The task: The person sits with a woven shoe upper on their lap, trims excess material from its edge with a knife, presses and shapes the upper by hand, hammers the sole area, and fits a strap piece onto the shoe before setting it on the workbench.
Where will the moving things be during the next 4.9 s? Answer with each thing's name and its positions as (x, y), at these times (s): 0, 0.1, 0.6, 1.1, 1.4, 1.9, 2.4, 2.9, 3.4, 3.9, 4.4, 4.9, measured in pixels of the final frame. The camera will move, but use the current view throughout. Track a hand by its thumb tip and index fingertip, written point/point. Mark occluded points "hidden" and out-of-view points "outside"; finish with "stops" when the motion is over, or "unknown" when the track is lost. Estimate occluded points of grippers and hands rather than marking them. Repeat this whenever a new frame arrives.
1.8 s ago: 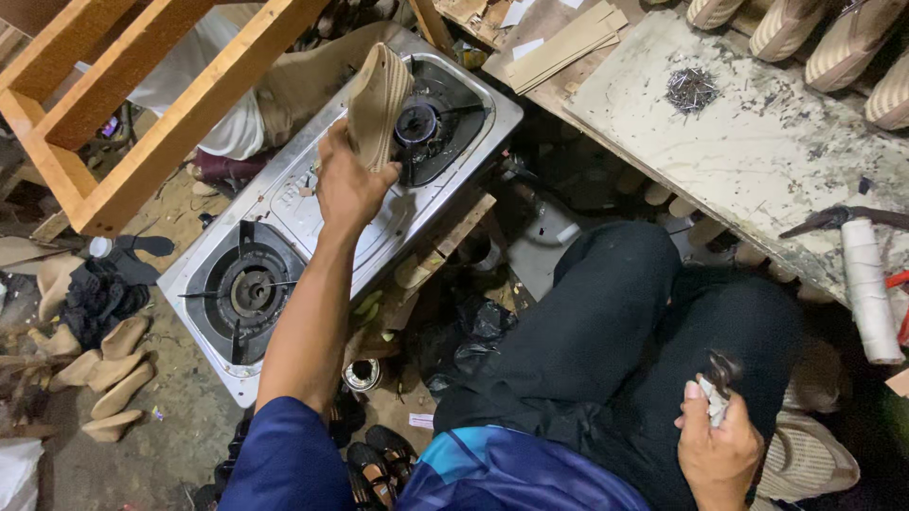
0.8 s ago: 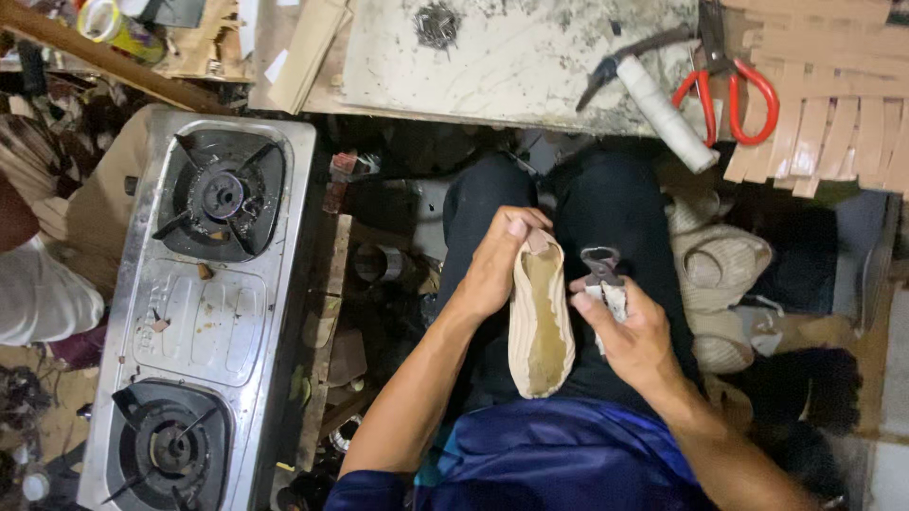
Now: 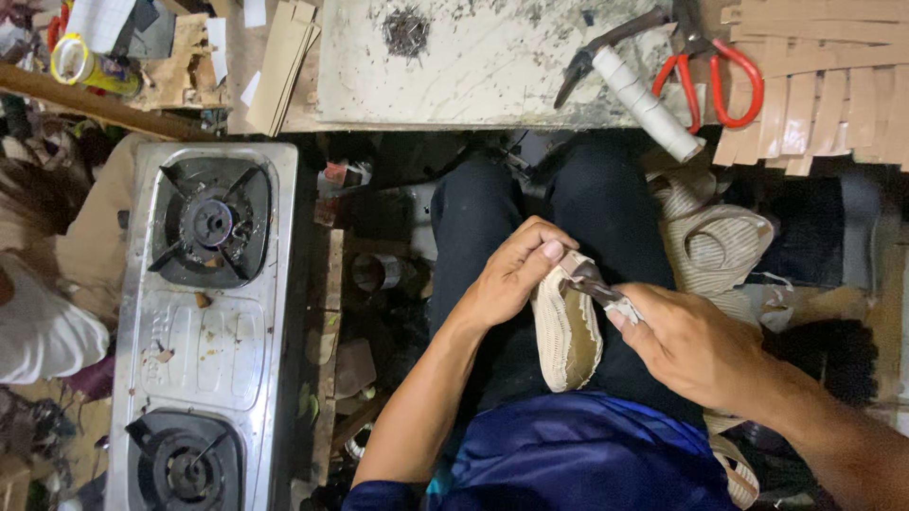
lasting pliers with white wrapped handles: (611, 298) (605, 300) (602, 304) (744, 410) (601, 294) (613, 275) (624, 291) (609, 292) (615, 298) (635, 306) (627, 318) (612, 314)
left hand: (558, 247)/(572, 249) (562, 256)/(571, 256) (552, 261)/(554, 257) (539, 248)/(546, 251) (569, 292)/(558, 221) (588, 290)/(587, 213) (586, 277)/(585, 220) (586, 271)/(591, 225) (583, 279)/(589, 228) (593, 290)/(604, 233) (583, 294)/(592, 239) (584, 297)/(597, 246)
right hand: (614, 319)/(615, 303) (615, 329)/(623, 319) (601, 330)/(601, 307) (640, 358)/(631, 338) (599, 310)/(606, 306) (658, 311)/(625, 252) (627, 317)/(621, 266) (617, 321)/(618, 267) (629, 335)/(628, 277) (635, 338)/(631, 288) (621, 338)/(621, 299) (618, 344)/(623, 288)

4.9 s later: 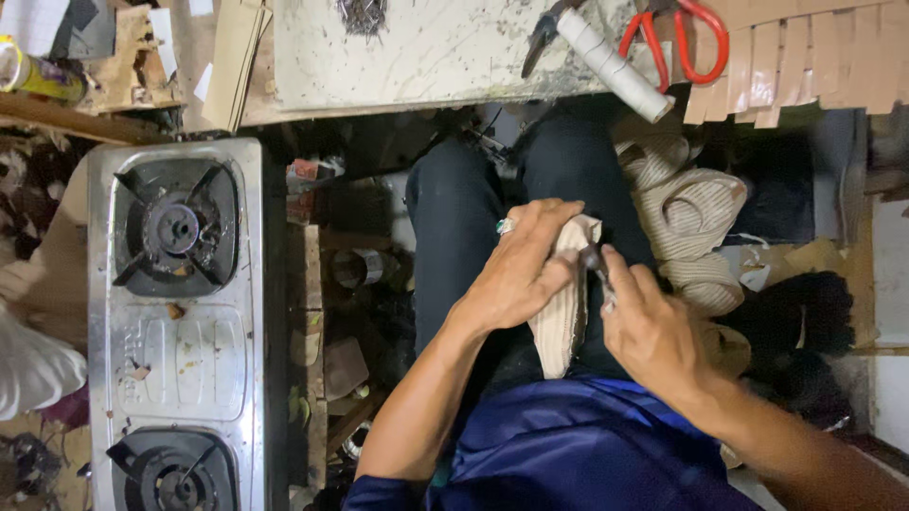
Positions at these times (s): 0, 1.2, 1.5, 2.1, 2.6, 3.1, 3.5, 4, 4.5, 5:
beige woven shoe on a last: (564, 301) (574, 315) (571, 314) (557, 292) (499, 221) (491, 216) (482, 219) (483, 223) (474, 221) (514, 195)
lasting pliers with white wrapped handles: (598, 274) (599, 296) (596, 294) (628, 296) (551, 246) (547, 247) (509, 251) (508, 273) (499, 281) (588, 288)
left hand: (568, 259)/(577, 205) (567, 277)/(575, 230) (557, 270)/(564, 230) (526, 206)/(550, 208) (483, 217)/(480, 188) (487, 237)/(482, 205) (466, 238)/(462, 203) (470, 253)/(470, 217) (449, 253)/(452, 217) (423, 211)/(435, 189)
right hand: (606, 304)/(606, 246) (612, 326)/(612, 282) (606, 320)/(598, 279) (602, 298)/(606, 280) (554, 272)/(554, 261) (566, 271)/(533, 220) (524, 271)/(505, 220) (516, 297)/(499, 240) (513, 302)/(497, 259) (558, 287)/(552, 253)

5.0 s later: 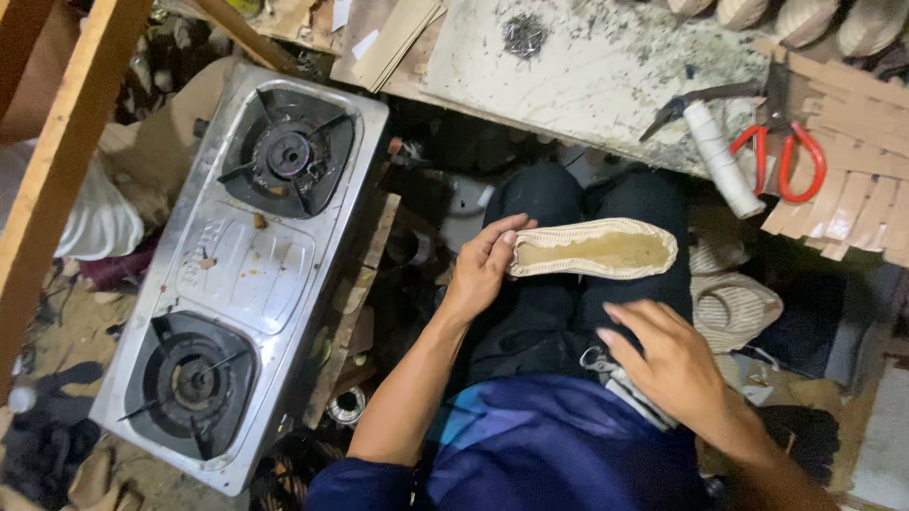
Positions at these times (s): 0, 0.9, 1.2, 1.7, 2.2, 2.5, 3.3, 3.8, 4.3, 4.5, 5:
beige woven shoe on a last: (591, 250) (592, 230) (591, 227) (585, 207) (594, 205) (597, 209) (595, 204) (599, 204) (604, 205) (604, 208) (598, 218)
hammer with white wrapped handle: (717, 148) (717, 148) (717, 148) (709, 130) (616, 261) (678, 324) (685, 284) (638, 246) (684, 238) (717, 267) (701, 112)
left hand: (510, 235)/(524, 220) (534, 255)/(537, 215) (536, 263)/(539, 217) (538, 243)/(534, 204) (542, 237)/(528, 184) (543, 241)/(531, 187) (544, 222)/(536, 184) (543, 219)/(536, 185) (542, 221)/(536, 187) (545, 223)/(538, 188) (543, 250)/(538, 213)
right hand: (606, 339)/(610, 309) (550, 245)/(541, 228) (568, 235)/(563, 221) (692, 141)/(714, 109) (599, 270)/(601, 250) (589, 287)/(587, 270) (629, 261)/(624, 263) (630, 267)/(639, 258) (677, 264)/(684, 250) (664, 269)/(668, 260) (691, 136)/(712, 92)

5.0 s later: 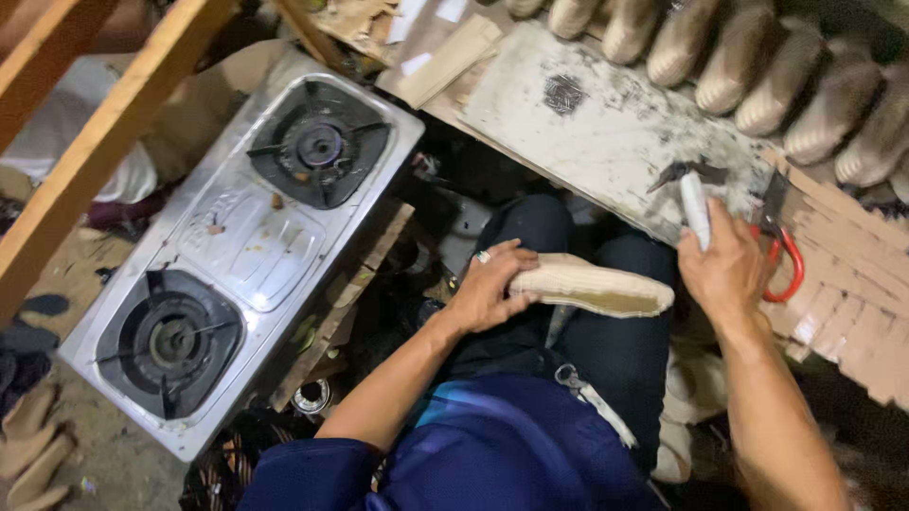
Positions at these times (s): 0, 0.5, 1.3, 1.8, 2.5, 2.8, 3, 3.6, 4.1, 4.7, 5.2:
beige woven shoe on a last: (588, 285) (577, 276) (577, 276) (596, 369) (549, 324) (606, 370) (611, 371) (628, 372) (640, 360) stops
lasting pliers with white wrapped handles: (592, 400) (592, 400) (574, 376) (562, 414) (641, 310) (682, 212) (686, 203) stops
hammer with white wrapped handle: (696, 213) (691, 239) stops
tan strap with buckle: hidden hidden hidden outside outside outside outside outside (605, 351) (590, 352) (623, 366)
left hand: (533, 301)/(535, 266) (461, 189)/(458, 170) (550, 219)/(551, 193) (540, 395)/(564, 346) (529, 355)/(528, 299) (584, 415)/(589, 334) (586, 427)/(587, 334) (590, 400)/(597, 340) (587, 325)/(598, 332) (581, 299)/(591, 317) (638, 380)/(632, 373)
right hand: (683, 231)/(709, 198) (625, 323)/(633, 303) (586, 367)/(586, 355) (561, 435)/(561, 400) (655, 334)/(655, 310) (676, 219)/(690, 203) (726, 256)/(748, 240) outside (637, 395)/(632, 379) (653, 393)/(643, 382) (654, 336)/(662, 327)

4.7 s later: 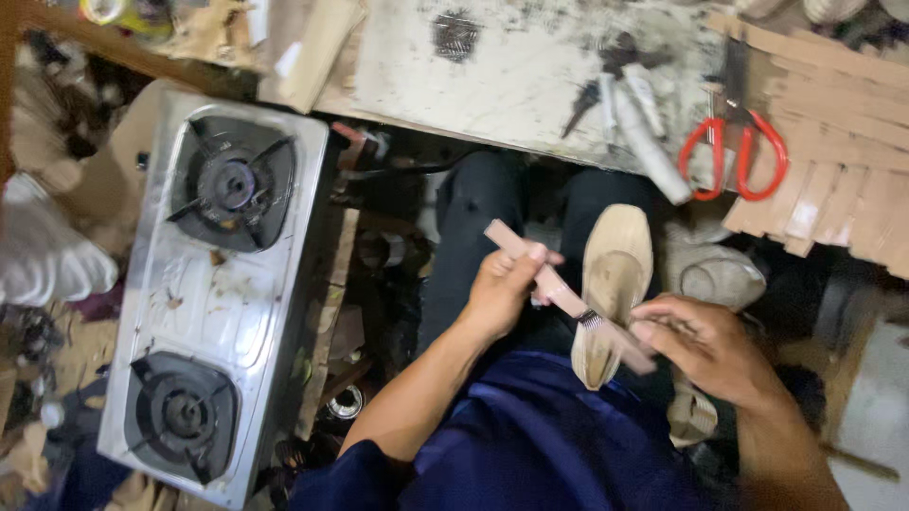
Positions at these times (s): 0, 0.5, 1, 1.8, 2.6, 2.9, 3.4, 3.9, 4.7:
beige woven shoe on a last: (612, 291) (612, 291) (612, 291) (612, 291) (612, 291) (612, 291) (612, 291) (569, 322) (561, 319)
tan strap with buckle: (570, 301) (599, 314) (606, 294) (584, 295) (601, 316) (596, 321) (589, 326) (539, 342) (537, 348)
left hand: (540, 250)/(560, 264) (616, 327)/(612, 317) (527, 282)/(543, 275) (587, 347)/(591, 338) (552, 304)/(555, 317) (557, 319)/(561, 327) (554, 321)/(549, 332) (513, 334)/(526, 328) (511, 336)/(528, 326)
right hand: (647, 325)/(636, 314) (622, 273)/(630, 259) (679, 310)/(674, 311) (599, 340)/(606, 319) (652, 352)/(647, 353) (635, 356)/(631, 355) (616, 350)/(619, 353) (585, 359)/(587, 362) (586, 362)/(586, 362)

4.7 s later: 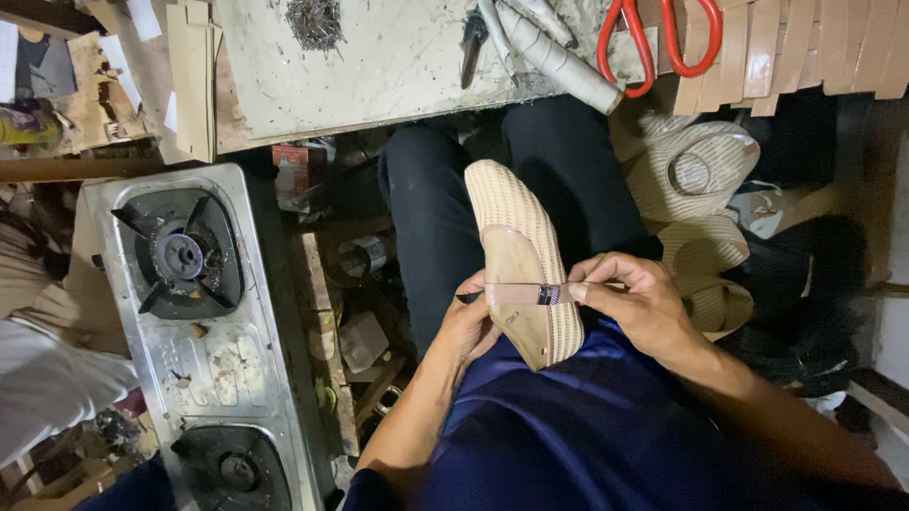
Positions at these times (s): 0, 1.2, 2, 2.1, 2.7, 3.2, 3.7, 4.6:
beige woven shoe on a last: (523, 264) (567, 242) (458, 195) (456, 196) (430, 198) stops
tan strap with buckle: (528, 294) (593, 296) (453, 219) (455, 220) (455, 229) (454, 220) stops
left hand: (498, 291)/(514, 274) (553, 300)/(497, 231) (453, 229)/(442, 184) (454, 233)/(441, 184) (462, 237)/(437, 189) (461, 237)/(440, 191) (461, 235)/(438, 189) (462, 231)/(439, 178)
right hand: (580, 291)/(581, 291) (626, 293)/(580, 243) (528, 246)/(522, 224) (497, 249)/(491, 227) (463, 225)/(462, 219) (458, 219)/(465, 210) (452, 204)/(445, 189) (468, 195)/(461, 188)

